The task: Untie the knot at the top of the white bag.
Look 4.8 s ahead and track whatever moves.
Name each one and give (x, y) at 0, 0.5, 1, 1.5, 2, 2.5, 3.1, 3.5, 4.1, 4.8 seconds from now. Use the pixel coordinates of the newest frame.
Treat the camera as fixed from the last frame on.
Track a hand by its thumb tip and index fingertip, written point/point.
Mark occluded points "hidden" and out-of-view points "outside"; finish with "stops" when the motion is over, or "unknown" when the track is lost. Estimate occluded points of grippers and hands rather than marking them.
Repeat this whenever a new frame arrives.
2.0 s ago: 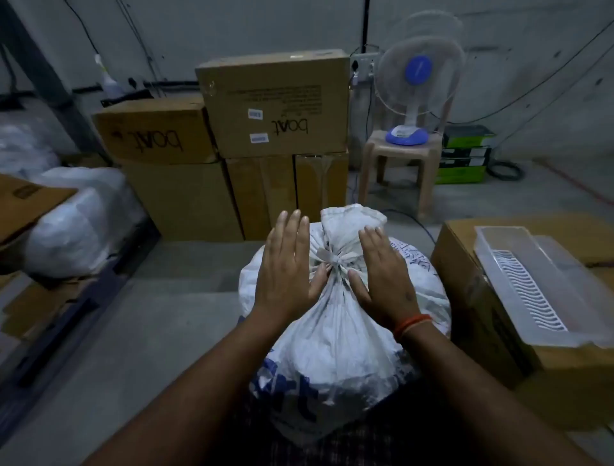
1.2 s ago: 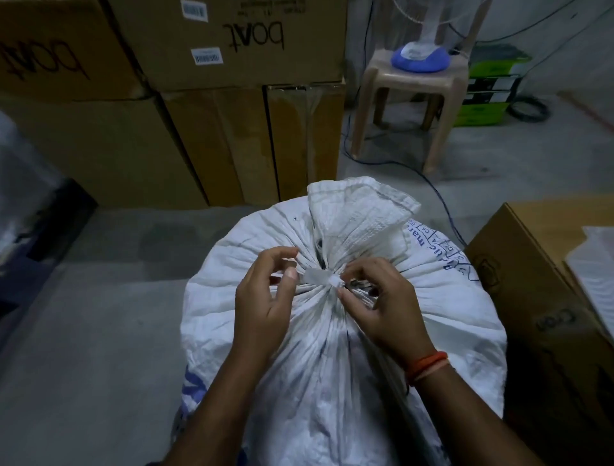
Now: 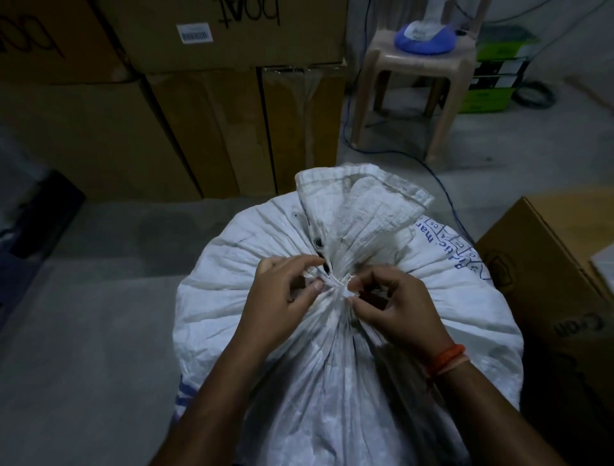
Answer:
left hand: (320, 282)/(325, 261) (330, 292)/(326, 268) (322, 286)/(319, 278) (323, 290)/(328, 287) (322, 297)/(325, 294) (324, 292)/(327, 290) (328, 293)/(331, 292) stops

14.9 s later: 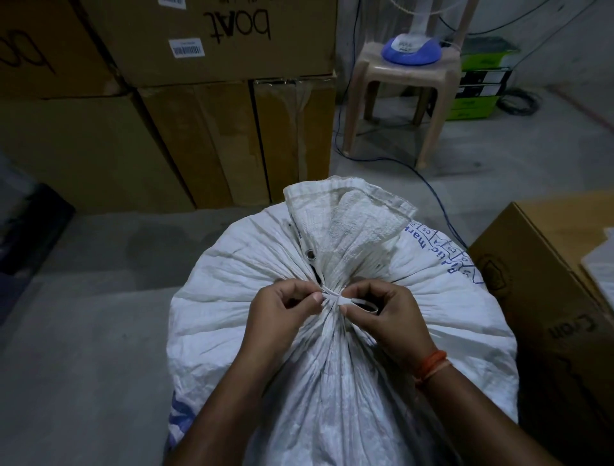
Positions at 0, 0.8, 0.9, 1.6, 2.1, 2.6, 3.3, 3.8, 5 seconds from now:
left hand: (318, 298)/(320, 296) (334, 305)/(335, 285) (331, 305)/(335, 289) (333, 301)/(329, 300) (332, 300)/(329, 297) (334, 301)/(329, 301) (329, 300)/(327, 298) stops
right hand: (343, 310)/(345, 301) (349, 306)/(353, 296) (354, 308)/(352, 299) (350, 318)/(355, 313) (357, 310)/(360, 309) (352, 308)/(359, 310) (356, 310)/(361, 311) (348, 309)/(359, 310) (346, 308)/(351, 308)

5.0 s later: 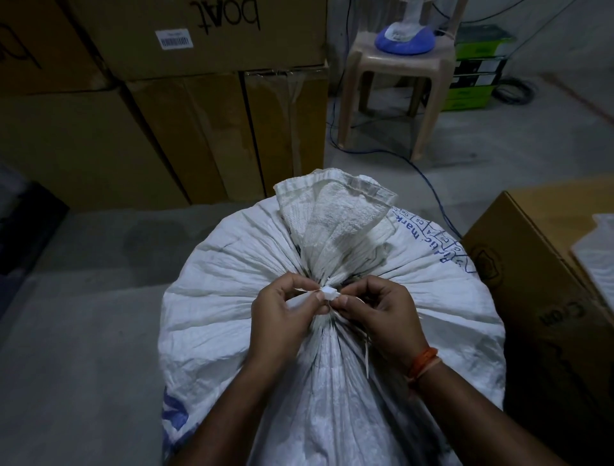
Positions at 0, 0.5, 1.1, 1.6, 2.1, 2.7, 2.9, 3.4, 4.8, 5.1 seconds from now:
right hand: (338, 299)/(342, 300) (340, 299)/(348, 298) (340, 299)/(350, 297) (338, 298)/(345, 299) (340, 299)/(346, 299) (339, 300)/(344, 300) (351, 307)/(353, 302) (345, 302)/(346, 297) (360, 298)/(355, 297) (355, 301)/(359, 300)

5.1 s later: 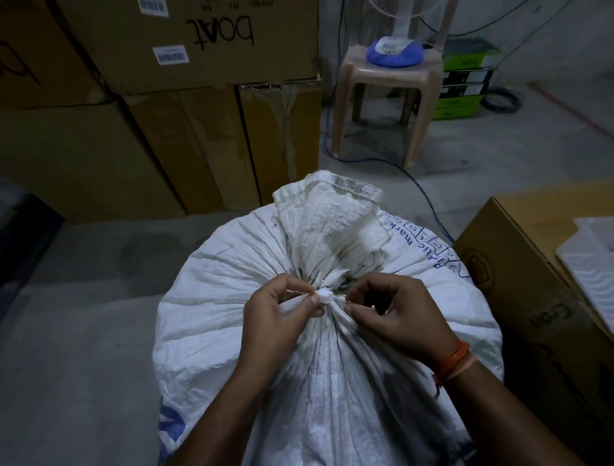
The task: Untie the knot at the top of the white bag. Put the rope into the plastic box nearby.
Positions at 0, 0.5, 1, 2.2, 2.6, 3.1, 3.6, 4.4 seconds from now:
white tie rope: (326, 295) (326, 299) (327, 298) (331, 304) (335, 310) (342, 315) (411, 341) (438, 350)
left hand: (314, 297)/(310, 297) (312, 301)/(309, 299) (315, 299)/(311, 299) (322, 307)/(316, 306) (281, 279)/(305, 287) (301, 308)/(309, 300) (257, 327)/(263, 300) (365, 328)/(373, 285)
right hand: (348, 307)/(352, 306) (347, 309)/(348, 309) (349, 305)/(348, 307) (359, 294)/(350, 293) (343, 292)/(337, 296) (348, 302)/(346, 303) (407, 326)/(402, 320) (451, 373)/(444, 365)

